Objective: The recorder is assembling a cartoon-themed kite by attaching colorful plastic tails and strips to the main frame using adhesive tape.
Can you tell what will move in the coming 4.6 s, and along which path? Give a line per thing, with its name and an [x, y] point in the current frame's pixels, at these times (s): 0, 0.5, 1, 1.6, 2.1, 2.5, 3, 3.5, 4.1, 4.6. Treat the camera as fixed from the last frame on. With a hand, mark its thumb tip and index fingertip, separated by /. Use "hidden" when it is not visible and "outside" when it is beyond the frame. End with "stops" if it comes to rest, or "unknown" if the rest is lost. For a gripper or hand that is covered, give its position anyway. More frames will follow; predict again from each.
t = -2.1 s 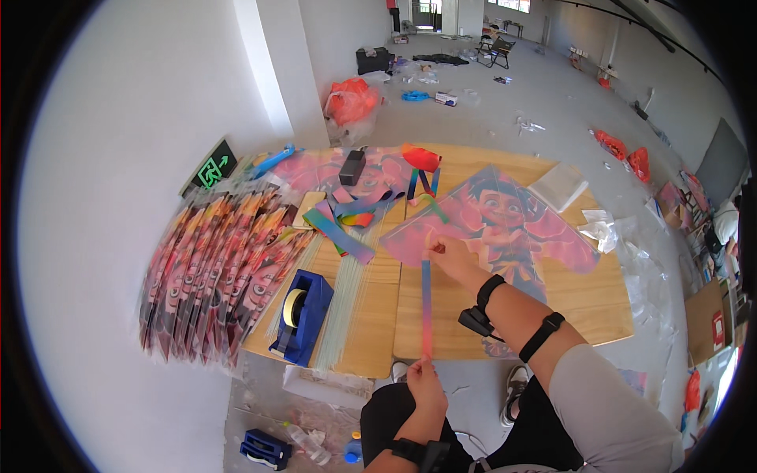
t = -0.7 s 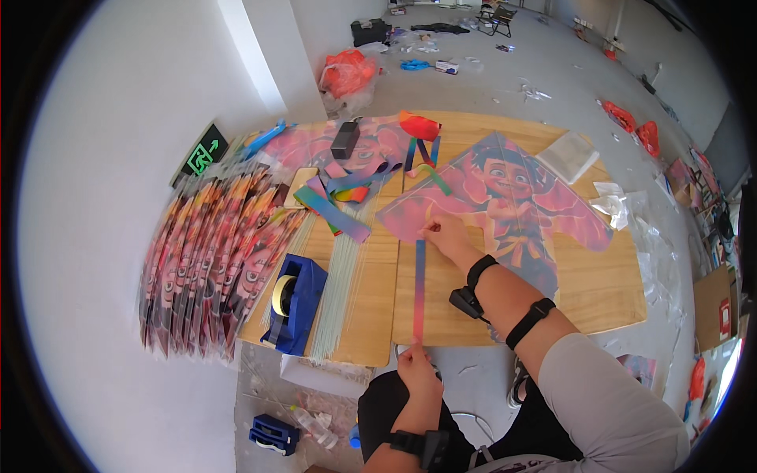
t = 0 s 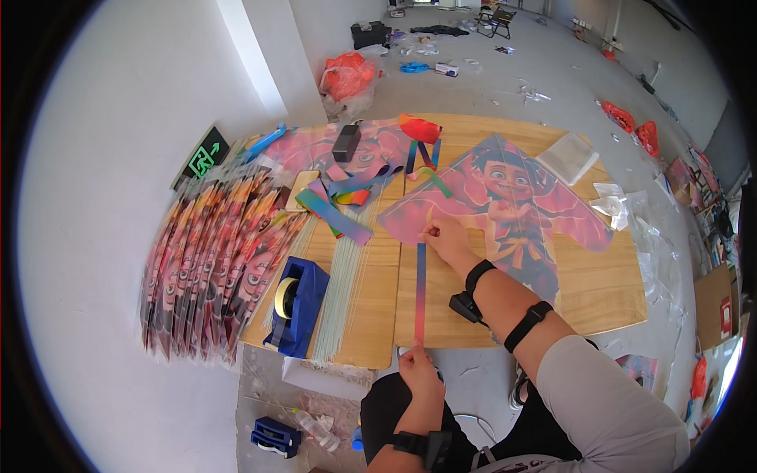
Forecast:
left hand: [414, 340]/[419, 351] [415, 341]/[420, 351] [418, 338]/[421, 348] [417, 336]/[422, 345] [408, 338]/[416, 331] [460, 341]/[468, 347] [431, 335]/[419, 325] [416, 329]/[415, 331] [402, 337]/[387, 338] [384, 337]/[370, 323]
right hand: [421, 236]/[428, 235] [423, 235]/[437, 230] [431, 225]/[439, 223] [420, 267]/[420, 243] [452, 243]/[446, 221] [556, 328]/[553, 316] [565, 366]/[560, 360] [565, 370]/[561, 363] [557, 370]/[553, 361] [552, 355]/[549, 343]

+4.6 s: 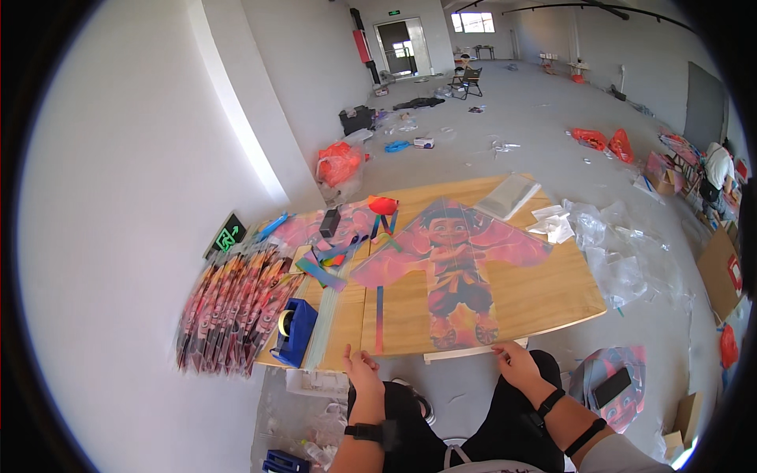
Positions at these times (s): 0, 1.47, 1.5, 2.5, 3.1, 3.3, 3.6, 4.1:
yellow-tipped rainbow tail strip: hidden [369, 236] [368, 234] [340, 210] [354, 212] [395, 266] [446, 359] [446, 404]
left hand: [355, 351]/[348, 344] [364, 239]/[363, 236] [363, 237]/[362, 235] [331, 205]/[332, 204] [341, 209]/[341, 206] [381, 262]/[382, 260] [432, 348]/[433, 344] [432, 392]/[431, 382]
right hand: [502, 358]/[497, 349] [520, 357]/[515, 351] [519, 357]/[515, 351] [517, 356]/[513, 351] [512, 357]/[508, 351] [511, 352]/[508, 343] [468, 374]/[472, 359] [467, 412]/[460, 405]

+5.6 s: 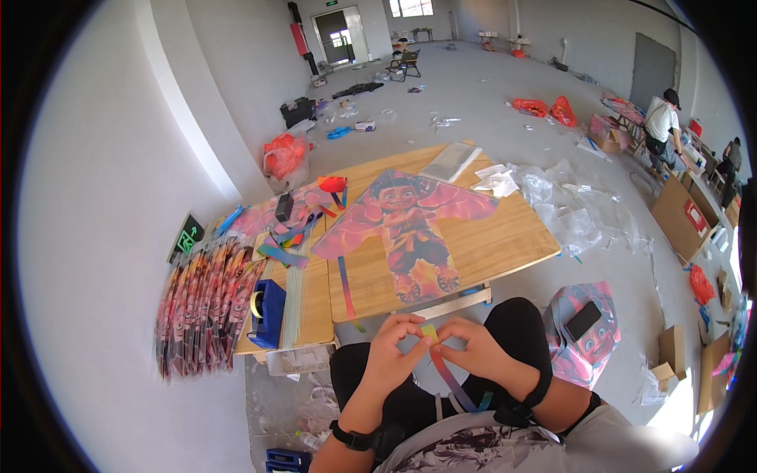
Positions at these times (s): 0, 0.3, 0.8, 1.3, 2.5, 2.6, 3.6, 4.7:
yellow-tipped rainbow tail strip: [440, 364] [443, 366] [441, 362] [434, 358] [463, 352] [464, 352] [465, 349] [440, 361]
piece of clear adhesive tape: hidden hidden hidden hidden hidden hidden [257, 341] [429, 339]
left hand: [427, 341]/[421, 337] [425, 340]/[422, 335] [428, 342]/[424, 336] [416, 337]/[412, 327] [240, 316]/[249, 330] [239, 315]/[248, 329] [259, 346]/[259, 345] [409, 351]/[410, 338]
right hand: [436, 351]/[438, 342] [433, 352]/[435, 349] [435, 347]/[438, 344] [433, 344]/[436, 344] [467, 340]/[468, 338] [466, 340]/[467, 339] [464, 340]/[466, 339] [442, 361]/[434, 355]

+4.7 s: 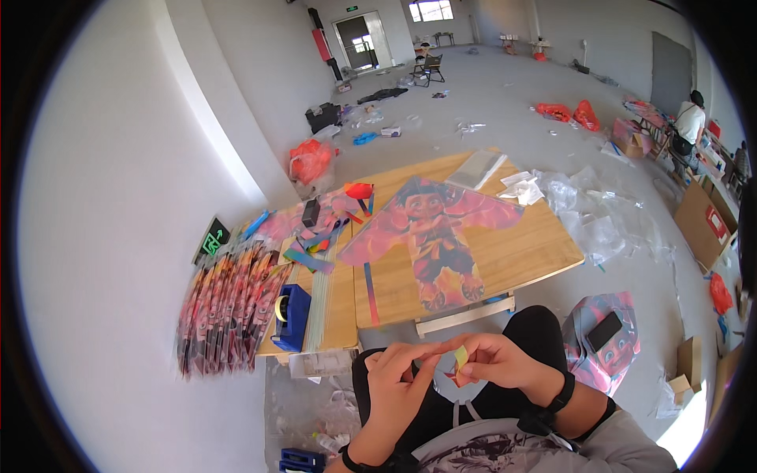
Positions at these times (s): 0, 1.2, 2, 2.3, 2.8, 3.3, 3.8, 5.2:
yellow-tipped rainbow tail strip: [460, 370] [467, 377] [478, 371] stops
left hand: [430, 360]/[432, 347] [456, 367]/[437, 330] [406, 343]/[446, 330] [416, 345]/[451, 339] [420, 347]/[451, 340] [424, 347]/[452, 339] [425, 347]/[451, 340] [436, 356]/[455, 345]
right hand: [462, 370]/[455, 364] [465, 366]/[467, 361] [474, 357]/[475, 356] [472, 358]/[472, 358] [471, 358]/[472, 358] [470, 359]/[471, 359] stops

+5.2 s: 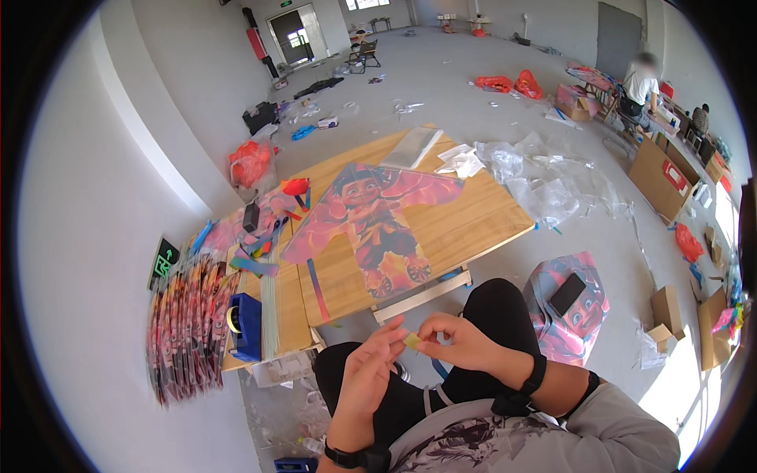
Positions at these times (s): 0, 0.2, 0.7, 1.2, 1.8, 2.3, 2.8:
yellow-tipped rainbow tail strip: [431, 355] [431, 354] [430, 348] [451, 299] [459, 247] stops
piece of clear adhesive tape: [406, 336] [406, 337] [406, 332] [435, 261] [441, 206] [437, 211] [439, 212]
left hand: [383, 347]/[401, 333] [391, 348]/[402, 333] [404, 334]/[393, 315] [430, 265]/[426, 261] [440, 204]/[438, 205] stops
right hand: [420, 350]/[421, 346] [419, 350]/[423, 348] [417, 342]/[423, 340] [447, 329]/[447, 327] [478, 296]/[474, 301] [479, 282]/[477, 290] [482, 281]/[481, 288]

